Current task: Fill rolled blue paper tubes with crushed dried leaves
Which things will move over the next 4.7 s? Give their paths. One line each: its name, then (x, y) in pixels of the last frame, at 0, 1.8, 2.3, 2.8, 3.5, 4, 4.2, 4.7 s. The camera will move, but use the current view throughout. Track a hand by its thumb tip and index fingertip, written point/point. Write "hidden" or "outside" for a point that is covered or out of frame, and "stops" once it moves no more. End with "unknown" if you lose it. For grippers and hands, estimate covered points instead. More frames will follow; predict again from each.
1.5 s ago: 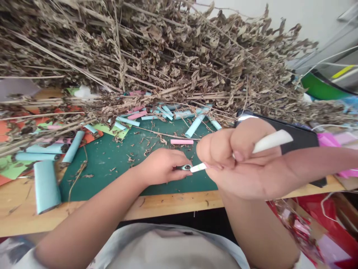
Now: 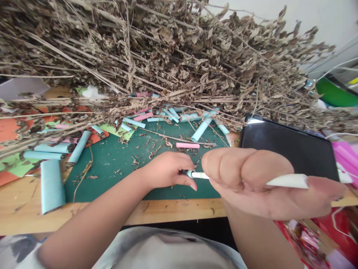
thin white stick: (238, 179) hidden hidden hidden (223, 164) stops

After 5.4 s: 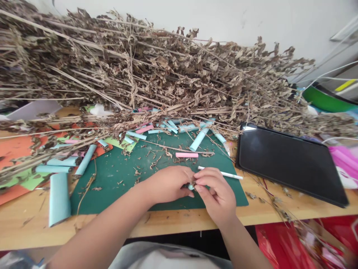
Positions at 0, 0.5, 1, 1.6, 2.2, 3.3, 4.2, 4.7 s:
right hand: (199, 184)/(196, 186) (200, 189)/(197, 189) (200, 185)/(203, 184) (205, 194)/(206, 187) (207, 200)/(203, 190) (205, 184)/(198, 183) (204, 198)/(195, 189) (199, 200)/(190, 187)

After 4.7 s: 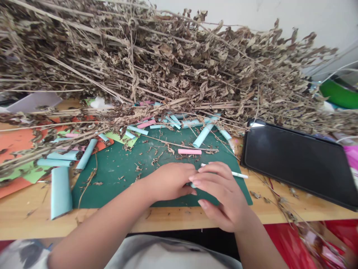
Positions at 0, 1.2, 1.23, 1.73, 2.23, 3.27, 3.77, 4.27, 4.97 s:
rolled blue paper tube: (192, 185) (194, 185) (194, 185) (195, 185) (194, 185) (195, 187) (196, 187) (193, 183) (181, 165)
thin white stick: (224, 170) (224, 170) (224, 170) (224, 170) (256, 160) hidden hidden hidden (233, 178)
right hand: (202, 199)/(193, 186) (211, 200)/(204, 194) (210, 200)/(203, 194) (215, 170)/(214, 161) (278, 152)/(266, 155) (211, 181)/(205, 198) (228, 196)/(216, 217) (221, 149)/(217, 143) (188, 141)/(188, 143)

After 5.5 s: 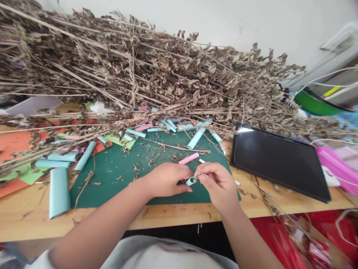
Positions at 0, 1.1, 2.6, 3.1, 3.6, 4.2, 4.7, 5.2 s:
pinch of dried leaves: hidden hidden hidden hidden hidden hidden (204, 164) (195, 181)
right hand: (199, 175)/(200, 176) (215, 171)/(212, 156) (218, 172)/(219, 172) (190, 175)/(184, 173) (215, 165)/(207, 162) (201, 154)/(203, 147) (204, 164)/(202, 158) (199, 178)/(203, 177)

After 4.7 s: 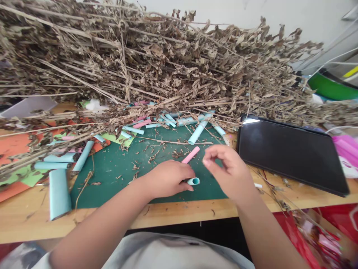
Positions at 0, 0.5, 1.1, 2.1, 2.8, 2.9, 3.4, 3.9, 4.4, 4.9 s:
thin white stick: (238, 181) (238, 181) (238, 181) (238, 181) (236, 178) (231, 176) (208, 177) (201, 171) (204, 170) (206, 171)
pinch of dried leaves: (205, 161) (195, 179) (193, 173) (196, 179) (198, 182) hidden hidden hidden hidden hidden
right hand: (206, 160)/(203, 154) (199, 176)/(204, 175) (196, 169)/(203, 168) (216, 173)/(217, 169) unknown

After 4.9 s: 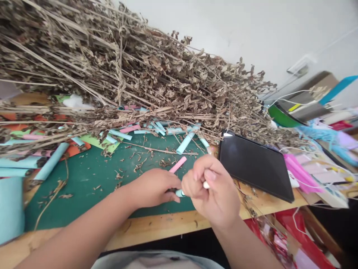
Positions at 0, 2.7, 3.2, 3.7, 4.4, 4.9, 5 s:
rolled blue paper tube: (180, 193) hidden hidden (170, 172) (163, 233) (162, 238) (162, 233)
thin white stick: (201, 186) hidden hidden (230, 185) (213, 206) (214, 201) (214, 200)
right hand: (208, 170)/(201, 181) (203, 181)/(210, 207) (202, 192)/(186, 173) (234, 229)/(224, 207) (185, 233)/(185, 246) (190, 214)/(204, 220) (192, 209)/(204, 217)

